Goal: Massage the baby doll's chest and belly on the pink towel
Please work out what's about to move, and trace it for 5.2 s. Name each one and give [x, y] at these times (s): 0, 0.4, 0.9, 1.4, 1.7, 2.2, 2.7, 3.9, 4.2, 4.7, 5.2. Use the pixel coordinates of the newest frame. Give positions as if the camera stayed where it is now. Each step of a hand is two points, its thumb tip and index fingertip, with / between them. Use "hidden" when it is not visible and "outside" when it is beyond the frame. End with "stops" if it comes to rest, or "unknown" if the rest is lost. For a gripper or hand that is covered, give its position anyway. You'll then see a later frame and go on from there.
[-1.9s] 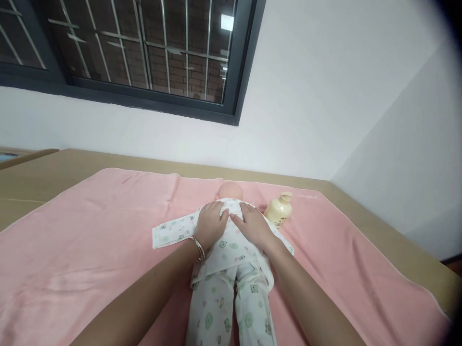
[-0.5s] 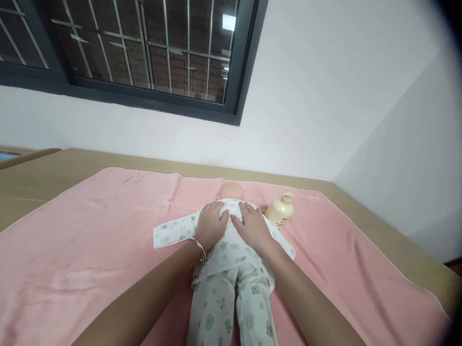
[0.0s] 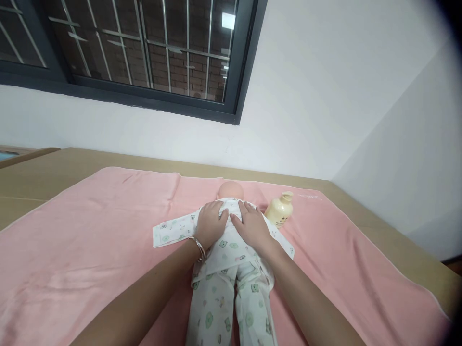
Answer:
left hand: [224, 209]/[225, 204] [224, 209]/[225, 203] [224, 209]/[225, 204] [223, 214]/[229, 213] [227, 209]/[229, 205] [225, 209]/[226, 210] [229, 210]/[228, 216] [226, 209]/[229, 206] stops

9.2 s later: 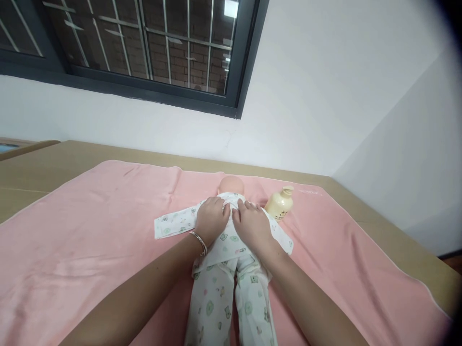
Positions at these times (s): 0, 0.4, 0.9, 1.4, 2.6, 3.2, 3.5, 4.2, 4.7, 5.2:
left hand: [227, 204]/[226, 207] [229, 203]/[232, 202] [228, 203]/[227, 201] [226, 203]/[222, 207] [226, 203]/[224, 202] [227, 204]/[226, 202] [228, 204]/[229, 203] [228, 206]/[228, 208] [228, 205]/[234, 200] [228, 204]/[230, 206]

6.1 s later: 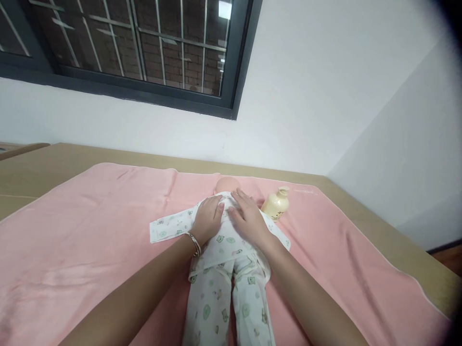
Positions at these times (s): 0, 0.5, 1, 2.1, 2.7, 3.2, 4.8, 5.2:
left hand: [221, 203]/[224, 197] [222, 203]/[225, 200] [221, 203]/[225, 200] [224, 202]/[227, 198] [221, 199]/[222, 190] [255, 176]/[263, 180] unknown
right hand: [230, 208]/[229, 194] [229, 210]/[227, 196] [226, 213]/[224, 201] [347, 186]/[342, 169] [327, 178]/[321, 170] [292, 192]/[277, 189] unknown

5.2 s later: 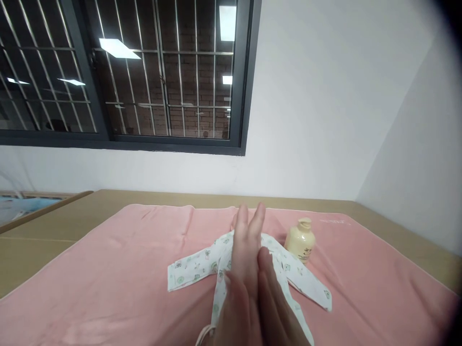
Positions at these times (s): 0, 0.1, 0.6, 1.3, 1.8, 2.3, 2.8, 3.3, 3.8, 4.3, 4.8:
baby doll in white patterned pajamas: [225, 279] [225, 279] [225, 279] [225, 279] [254, 291] [252, 279] [248, 280] [248, 288] [247, 284] [252, 290] [253, 290]
left hand: [231, 219]/[242, 216] [226, 217]/[238, 214] [255, 235]/[261, 228] [244, 214]/[248, 211] [241, 234]/[243, 231] [238, 240]/[243, 239] [234, 236]/[242, 235] [242, 244]/[245, 239] [245, 244]/[244, 240] [244, 246]/[246, 248] [245, 245]/[245, 249]
right hand: [236, 337]/[249, 279] [234, 330]/[252, 290] [251, 309]/[264, 275] [244, 259]/[230, 242] [251, 252]/[255, 236] [257, 245]/[249, 234] [245, 270]/[234, 250] [254, 259]/[251, 243] [255, 246]/[254, 236] [258, 249]/[252, 246] [255, 249]/[250, 238]

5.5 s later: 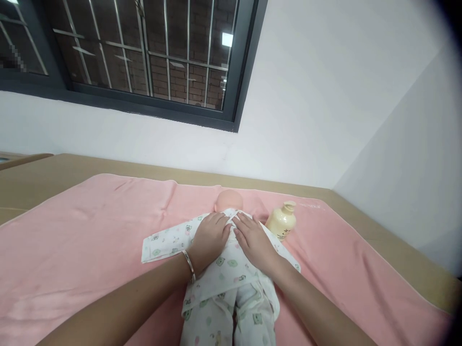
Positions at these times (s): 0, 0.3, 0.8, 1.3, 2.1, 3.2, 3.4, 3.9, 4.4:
left hand: [229, 224]/[232, 224] [228, 225]/[226, 225] [228, 224]/[228, 221] [228, 224]/[228, 220] [229, 225]/[227, 224] [227, 225]/[224, 230] stops

